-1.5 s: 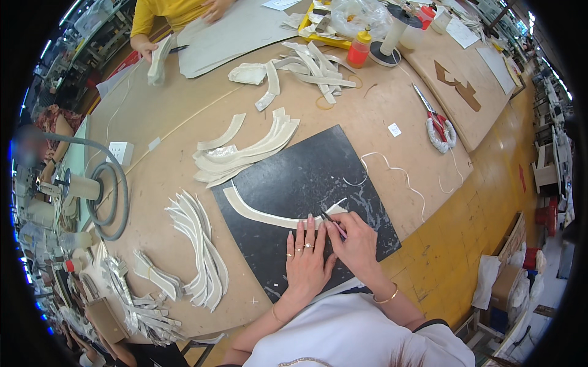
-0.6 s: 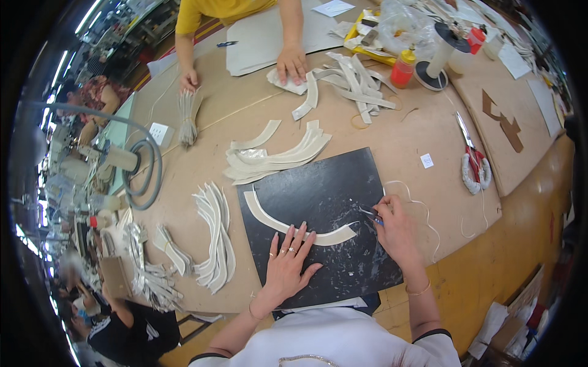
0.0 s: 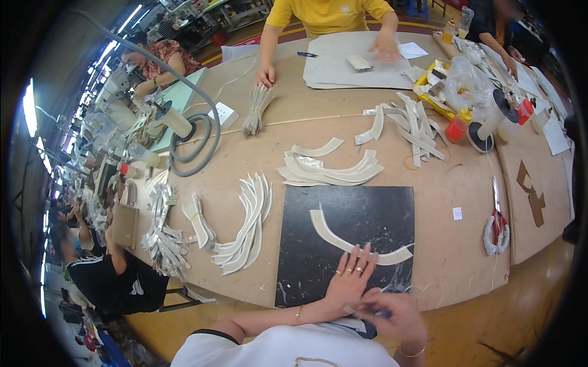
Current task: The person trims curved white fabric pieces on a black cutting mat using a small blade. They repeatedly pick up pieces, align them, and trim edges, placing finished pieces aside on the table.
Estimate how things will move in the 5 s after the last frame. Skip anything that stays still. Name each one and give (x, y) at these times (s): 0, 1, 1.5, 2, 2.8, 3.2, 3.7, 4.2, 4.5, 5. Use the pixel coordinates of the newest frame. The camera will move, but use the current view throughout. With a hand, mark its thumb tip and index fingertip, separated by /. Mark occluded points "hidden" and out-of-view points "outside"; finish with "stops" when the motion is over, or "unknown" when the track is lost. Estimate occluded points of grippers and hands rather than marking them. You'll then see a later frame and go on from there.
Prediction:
curved cream fabric piece: (357, 251) (362, 265) stops
blue-handled thread snips: (372, 312) (347, 287) (330, 280) (319, 288) (318, 294) (318, 294) (329, 296) (342, 275) (340, 268) (339, 266)
thin white tape strip: hidden (321, 275) (309, 282) (297, 290) (298, 297) (297, 296) (304, 282) (318, 260) stops
left hand: (377, 288)/(374, 254) (311, 282)/(322, 277) (300, 272)/(306, 270) (293, 266)/(317, 260) (301, 270)/(317, 265) (293, 264)/(309, 261) (286, 268)/(308, 280) (310, 255)/(308, 251) (314, 249)/(312, 244) (314, 251)/(313, 247)
right hand: (360, 314)/(361, 300) (324, 285)/(331, 266) (310, 287)/(314, 265) (300, 298)/(306, 264) (300, 303)/(306, 270) (300, 302)/(308, 268) (306, 295)/(317, 261) (326, 270)/(335, 262) (328, 262)/(338, 257) (328, 263)/(338, 258)

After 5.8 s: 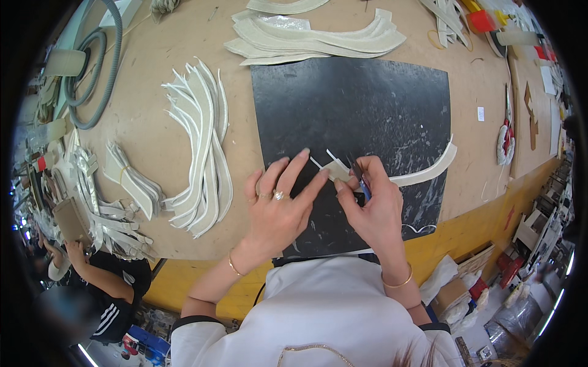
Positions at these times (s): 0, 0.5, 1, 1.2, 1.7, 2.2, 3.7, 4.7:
curved cream fabric piece: (395, 182) (395, 181) (394, 180) (394, 180) (394, 179) (389, 181) (368, 188) (368, 185)
blue-handled thread snips: (361, 181) (358, 175) (381, 191) (381, 191) (379, 189) (388, 189) (362, 191) (364, 187)
thin white tape strip: (325, 172) (325, 169) (339, 182) (341, 183) (342, 183) (353, 187) (332, 195) (338, 191)
left hand: (300, 193)/(324, 174) (307, 198)/(323, 173) (306, 202)/(328, 173) (306, 204)/(332, 178) (308, 202)/(342, 183) (311, 212)/(343, 184) (300, 220)/(329, 194) (317, 221)/(332, 188)
right hand: (341, 182)/(355, 169) (339, 180)/(354, 167) (360, 191)/(377, 180) (360, 192)/(376, 181) (360, 190)/(373, 178) (370, 191)/(382, 175) (349, 195)/(361, 180) (353, 192)/(367, 178)

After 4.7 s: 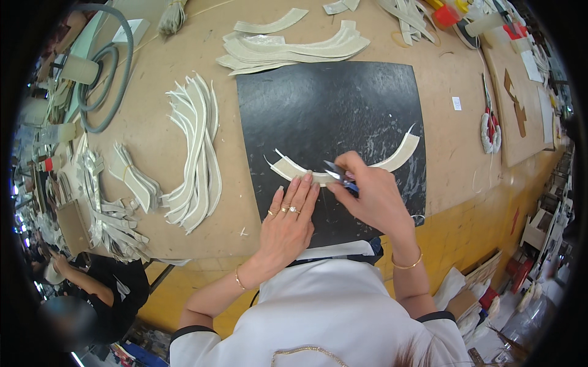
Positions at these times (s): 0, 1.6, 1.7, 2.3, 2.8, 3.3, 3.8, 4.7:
curved cream fabric piece: (346, 177) (339, 181) (340, 181) (340, 178) (338, 177) (314, 179) (314, 180) (280, 189)
blue-handled thread snips: (342, 178) (378, 175) (378, 175) (379, 174) (372, 171) (355, 174) (373, 166) (331, 184)
thin white tape strip: (320, 185) (344, 186) (345, 187) (345, 183) (343, 183) (329, 184) (332, 183) (311, 192)
left hand: (304, 219)/(314, 184) (331, 218)/(329, 186) (332, 218)/(329, 186) (332, 214)/(332, 183) (337, 210)/(345, 183) (311, 217)/(319, 183) (321, 213)/(336, 182) (312, 220)/(307, 193)
right hand: (333, 184)/(344, 169) (363, 182)/(373, 166) (363, 182)/(374, 166) (366, 181)/(375, 166) (361, 179)/(367, 163) (344, 181)/(351, 162) (361, 178)/(366, 160) (324, 192)/(329, 173)

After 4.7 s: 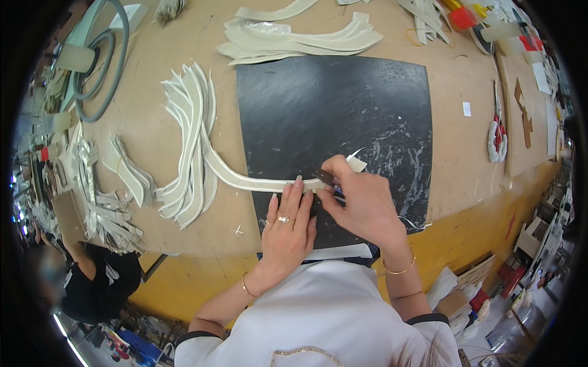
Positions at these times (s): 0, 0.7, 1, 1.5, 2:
blue-handled thread snips: (333, 184) (360, 184) (357, 177) stops
thin white tape strip: (311, 191) (327, 194) stops
left hand: (310, 220)/(307, 191) (309, 221)/(309, 192) (309, 224)/(321, 194) (310, 225)/(316, 196) (317, 223)/(315, 189)
right hand: (324, 193)/(331, 173) (349, 196)/(354, 179) (349, 187)/(353, 169) (343, 189)/(350, 173) (343, 188)/(349, 171)

